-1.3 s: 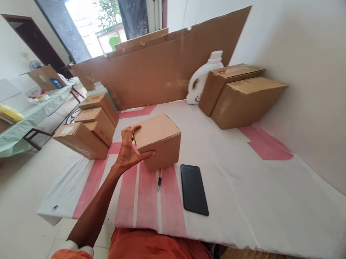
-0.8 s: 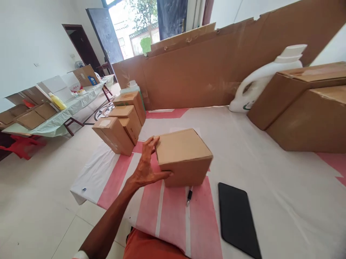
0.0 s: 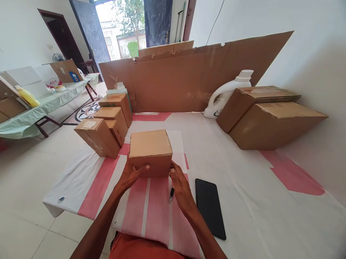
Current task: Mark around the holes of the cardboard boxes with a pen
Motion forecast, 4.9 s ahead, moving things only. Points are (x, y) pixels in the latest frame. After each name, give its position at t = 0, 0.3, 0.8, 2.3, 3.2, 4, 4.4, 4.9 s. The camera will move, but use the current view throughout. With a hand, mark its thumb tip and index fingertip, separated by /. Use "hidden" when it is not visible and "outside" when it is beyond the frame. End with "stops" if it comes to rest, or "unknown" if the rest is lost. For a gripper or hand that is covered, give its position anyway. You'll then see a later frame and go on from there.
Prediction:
small cardboard box with a large corner hole: (151, 153) (151, 153) (150, 157) (163, 225) (146, 209) (147, 207) (154, 212) (156, 220)
clear pen with black grip: (172, 193) (172, 193) (172, 193) (172, 193) (172, 193) (171, 173) (241, 191) (182, 232)
left hand: (147, 164)/(140, 147) (126, 157)/(139, 149) (125, 162)/(138, 156) (143, 189)/(145, 169) (128, 177)/(130, 167) (128, 176)/(129, 167) (132, 180)/(136, 170) (148, 207)/(143, 172)
right hand: (174, 167)/(169, 158) (169, 167)/(168, 160) (170, 168)/(164, 164) (159, 190)/(175, 175) (184, 184)/(177, 176) (168, 181)/(171, 186) (212, 170)/(215, 172) (161, 203)/(152, 199)

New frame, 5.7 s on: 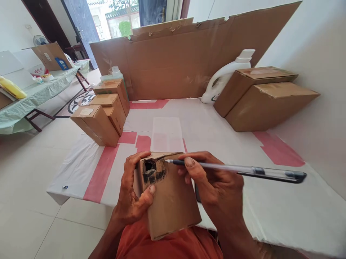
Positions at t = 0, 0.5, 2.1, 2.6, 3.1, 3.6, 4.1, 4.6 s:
small cardboard box with a large corner hole: (170, 196) (148, 188) hidden hidden (150, 192) (153, 179) (149, 167) (149, 167)
clear pen with black grip: (234, 169) (179, 146) (179, 159) stops
black smartphone: (213, 178) (213, 178) hidden (157, 214) (191, 203) (216, 182) (216, 184) (214, 182)
left hand: (154, 183)/(147, 154) (147, 173)/(136, 150) unknown
right hand: (187, 156)/(180, 161) (173, 155)/(177, 153) unknown

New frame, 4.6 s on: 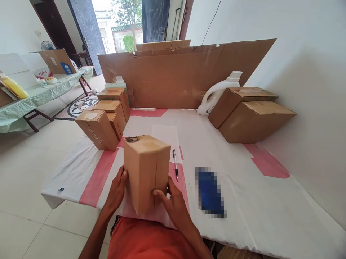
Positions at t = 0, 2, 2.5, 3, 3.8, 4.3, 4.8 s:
small cardboard box with a large corner hole: (146, 173) hidden hidden (90, 150) stops
cardboard box with a small corner hole: (256, 122) (256, 122) (253, 121) (215, 123) (144, 161) (146, 161) (154, 173)
right hand: (151, 186)/(155, 173) (273, 138)/(260, 141) (284, 127)/(261, 128) (235, 135)/(215, 131) (158, 181)/(158, 170) (164, 178)/(161, 187) (176, 177)/(172, 181)

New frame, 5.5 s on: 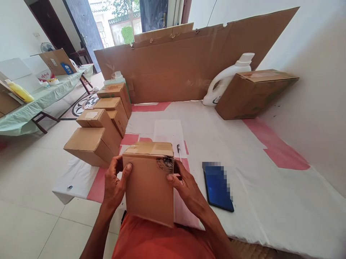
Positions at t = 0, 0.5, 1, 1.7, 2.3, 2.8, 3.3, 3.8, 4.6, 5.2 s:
cardboard box with a small corner hole: (150, 183) (159, 215) (158, 216) (159, 215) (157, 212) stops
clear pen with black grip: (180, 153) (180, 153) (180, 153) (180, 155) (191, 158) (211, 197) (212, 201) (236, 179) (173, 158) (173, 158)
left hand: (130, 162)/(127, 159) (162, 172)/(152, 169) (156, 177)/(148, 175) (159, 177)/(155, 171) (166, 185)/(153, 171) (170, 187)/(153, 172) (169, 185)/(153, 172) (170, 185)/(152, 172) (166, 181)/(152, 172) (164, 180)/(150, 173)
right hand: (165, 172)/(164, 161) (171, 189)/(168, 181) (169, 181)/(169, 164) (181, 161)/(179, 164) (185, 158)/(190, 164) (185, 184)/(179, 179) (178, 184)/(173, 183) (194, 167)/(194, 174) (214, 190)/(232, 190) (207, 188)/(209, 188)

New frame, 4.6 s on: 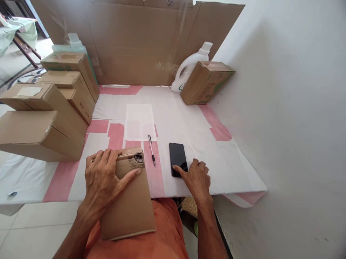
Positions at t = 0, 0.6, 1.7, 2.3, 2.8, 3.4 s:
cardboard box with a small corner hole: (129, 196) (128, 196) (117, 206) (122, 201) (124, 198) (126, 196)
black smartphone: (178, 158) (176, 162) (128, 186) (129, 188) (138, 183) (174, 163)
left hand: (136, 165)/(122, 159) (135, 164)/(120, 160) (121, 164)/(121, 160) (125, 163)/(120, 160) (131, 162)/(119, 159) (133, 162)/(118, 157)
right hand: (176, 164)/(188, 161) (171, 164)/(173, 163) (155, 175)/(128, 183) (158, 171)/(131, 182) (165, 169)/(138, 174) (180, 157)/(177, 164)

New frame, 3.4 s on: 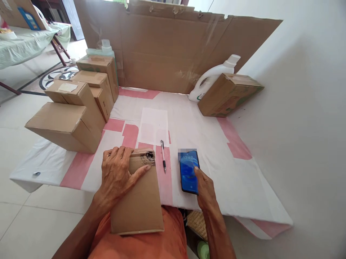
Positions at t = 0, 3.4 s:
left hand: (147, 163)/(134, 156) (172, 120)/(166, 108)
right hand: (194, 166)/(189, 173) (241, 115)/(237, 117)

